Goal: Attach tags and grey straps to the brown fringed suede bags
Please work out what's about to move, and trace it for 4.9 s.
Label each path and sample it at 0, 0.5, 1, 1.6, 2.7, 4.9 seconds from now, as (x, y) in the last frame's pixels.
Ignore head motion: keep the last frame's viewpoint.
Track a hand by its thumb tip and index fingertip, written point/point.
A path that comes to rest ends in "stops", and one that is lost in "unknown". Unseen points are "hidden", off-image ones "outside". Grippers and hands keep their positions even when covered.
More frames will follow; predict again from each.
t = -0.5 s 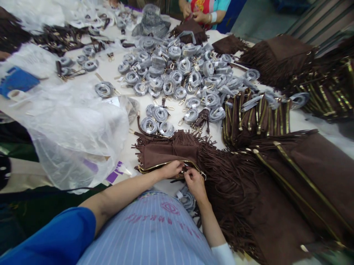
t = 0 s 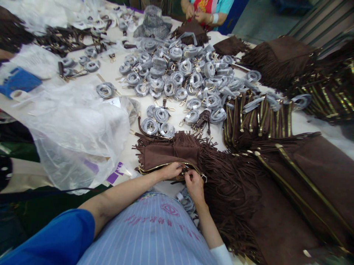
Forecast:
brown fringed suede bag: (170, 155) (171, 156) (168, 158) (167, 159) (168, 158) (170, 164)
coiled grey strap: (186, 200) (186, 200) (181, 194) (180, 194) (179, 193) hidden
left hand: (182, 168)/(186, 171) (180, 175)/(183, 175) (187, 188)/(184, 188) (186, 191)/(183, 190) (184, 183)/(185, 185) (156, 177)/(163, 178)
right hand: (187, 173)/(186, 175) (194, 188)/(186, 183) (191, 180)/(189, 187) (189, 184)/(186, 182) (190, 188)/(188, 185) (175, 176)/(175, 172)

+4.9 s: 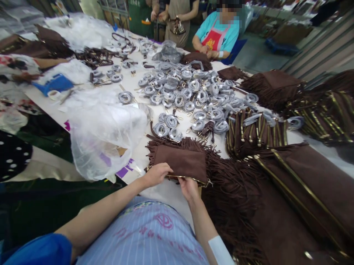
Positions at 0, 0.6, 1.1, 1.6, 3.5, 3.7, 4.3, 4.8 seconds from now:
brown fringed suede bag: (179, 160) (179, 163) (179, 160) (178, 159) hidden hidden (254, 207) (245, 202)
left hand: (166, 171)/(172, 173) (150, 181)/(150, 181) (151, 173)/(149, 178) (154, 165)/(152, 169) (180, 179)/(174, 186) (184, 179)/(179, 184) (173, 182)/(174, 186) (162, 171)/(166, 167)
right hand: (183, 171)/(182, 169) (157, 192)/(157, 185) (144, 177)/(146, 182) (173, 160)/(173, 167) unknown

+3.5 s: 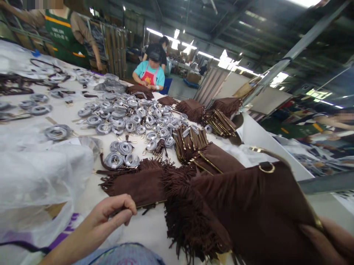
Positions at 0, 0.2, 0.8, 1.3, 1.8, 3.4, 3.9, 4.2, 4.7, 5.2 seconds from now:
left hand: (132, 211)/(130, 221) (137, 208)/(135, 217) (132, 217)/(134, 222) (123, 211)/(127, 203) (124, 212)/(129, 205) (125, 199)/(125, 202) (123, 194)/(125, 195) (110, 235)/(117, 228) (110, 232)/(111, 236) (110, 237)/(111, 239)

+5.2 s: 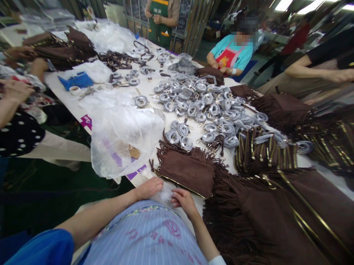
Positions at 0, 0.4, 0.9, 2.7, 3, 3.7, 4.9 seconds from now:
coiled grey strap: (173, 137) (173, 137) (173, 137) (175, 134) (186, 145) (192, 207) (201, 216)
thin tag fastener string: hidden hidden hidden hidden (208, 172) (191, 188) hidden
left hand: (161, 189)/(161, 191) (161, 191)/(160, 193) (162, 187)/(160, 190) (180, 140)/(179, 140) (189, 150)/(185, 150) (186, 203)/(191, 204) (195, 180)/(195, 182)
right hand: (173, 190)/(172, 192) (179, 194)/(180, 200) (189, 195)/(189, 201) unknown

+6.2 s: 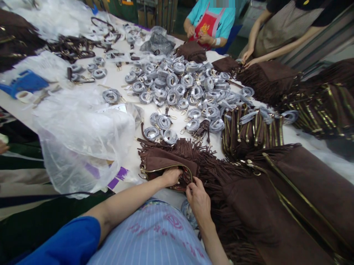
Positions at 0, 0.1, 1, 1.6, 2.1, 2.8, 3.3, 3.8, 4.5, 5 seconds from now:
coiled grey strap: (188, 212) (188, 212) (188, 212) (188, 212) (187, 214) (186, 217) (167, 177) (173, 177) hidden hidden
left hand: (179, 177)/(182, 177) (180, 177)/(181, 177) (178, 176)/(181, 178) (189, 193)/(187, 198) unknown
right hand: (189, 187)/(187, 189) (189, 187)/(188, 189) (186, 183)/(183, 179) (190, 181)/(187, 182) (188, 183)/(185, 186) (186, 183)/(181, 183) (182, 189)/(176, 186) (178, 187)/(173, 183) (178, 185)/(178, 179) (179, 187)/(178, 185)

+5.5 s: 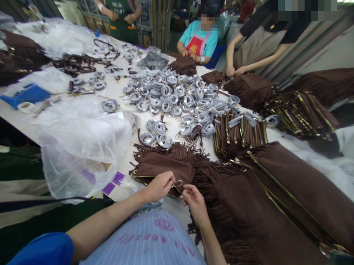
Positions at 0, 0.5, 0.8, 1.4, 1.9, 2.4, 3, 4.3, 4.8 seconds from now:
left hand: (172, 181)/(173, 184) (173, 183)/(175, 183) (171, 190)/(176, 194) (179, 193)/(181, 194) (182, 191)/(181, 195) (183, 191)/(181, 194) (176, 193)/(180, 188) (175, 195)/(180, 190) (174, 194)/(180, 193)
right hand: (183, 191)/(184, 188) (187, 203)/(186, 190) (188, 203)/(186, 191) (186, 194)/(183, 192) (184, 184)/(182, 183) (188, 185)/(187, 183) (188, 187)/(185, 188) (181, 195)/(177, 199) (180, 197)/(177, 203)

